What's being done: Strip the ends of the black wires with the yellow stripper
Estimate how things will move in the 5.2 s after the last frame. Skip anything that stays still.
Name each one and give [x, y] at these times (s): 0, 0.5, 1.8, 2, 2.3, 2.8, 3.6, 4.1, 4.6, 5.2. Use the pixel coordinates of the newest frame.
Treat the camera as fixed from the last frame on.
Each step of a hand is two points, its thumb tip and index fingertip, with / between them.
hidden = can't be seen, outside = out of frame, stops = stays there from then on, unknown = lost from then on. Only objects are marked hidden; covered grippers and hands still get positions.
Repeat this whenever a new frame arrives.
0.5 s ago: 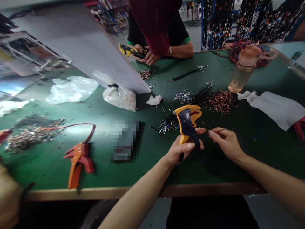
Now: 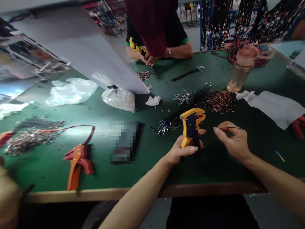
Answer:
yellow and navy wire stripper: [191, 126] [195, 130] [189, 127] [195, 131] [197, 134] [197, 134] [182, 123] [184, 123] [190, 129] [189, 126]
black wire with blue tip: [243, 130] [240, 134] [239, 127] [241, 124] [239, 124] [239, 124] [235, 125] [229, 129] [226, 139] [225, 140]
left hand: [195, 150]/[203, 133] [199, 154]/[205, 140] [193, 151]/[202, 140] [193, 156]/[206, 143] [195, 159]/[208, 147] [199, 156]/[203, 151] [190, 143]/[196, 137] [191, 145]/[198, 130] [190, 152]/[201, 141] [191, 148]/[202, 139]
right hand: [214, 128]/[215, 135] [211, 134]/[210, 142] [217, 129]/[217, 135] [219, 125]/[220, 130] [217, 126]/[217, 129] [217, 125]/[218, 131] [214, 125]/[217, 131] [207, 131]/[208, 139] [206, 137]/[200, 132] [206, 137]/[203, 137]

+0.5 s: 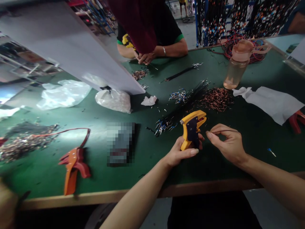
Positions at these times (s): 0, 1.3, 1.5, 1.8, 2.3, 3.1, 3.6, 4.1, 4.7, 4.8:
yellow and navy wire stripper: [192, 128] [185, 126] [191, 130] [194, 133] [194, 133] [178, 122] [180, 122] [186, 128] [185, 125] [184, 124]
black wire with blue tip: [237, 132] [236, 125] [237, 121] [236, 121] [236, 121] [232, 122] [226, 126] [223, 137] stops
left hand: [196, 153]/[203, 139] [190, 150]/[199, 139] [190, 155]/[203, 142] [192, 158]/[205, 146] [196, 155]/[201, 149] [186, 143]/[193, 136] [187, 144]/[195, 129] [187, 152]/[199, 139] [188, 148]/[200, 138] [187, 147]/[198, 137]
right hand: [207, 132]/[207, 140] [213, 127]/[214, 133] [215, 123]/[216, 128] [214, 123]/[214, 127] [214, 123]/[215, 129] [211, 123]/[214, 129] [204, 130]/[206, 138] [203, 135]/[197, 131] [204, 135]/[200, 136] [204, 135]/[202, 136]

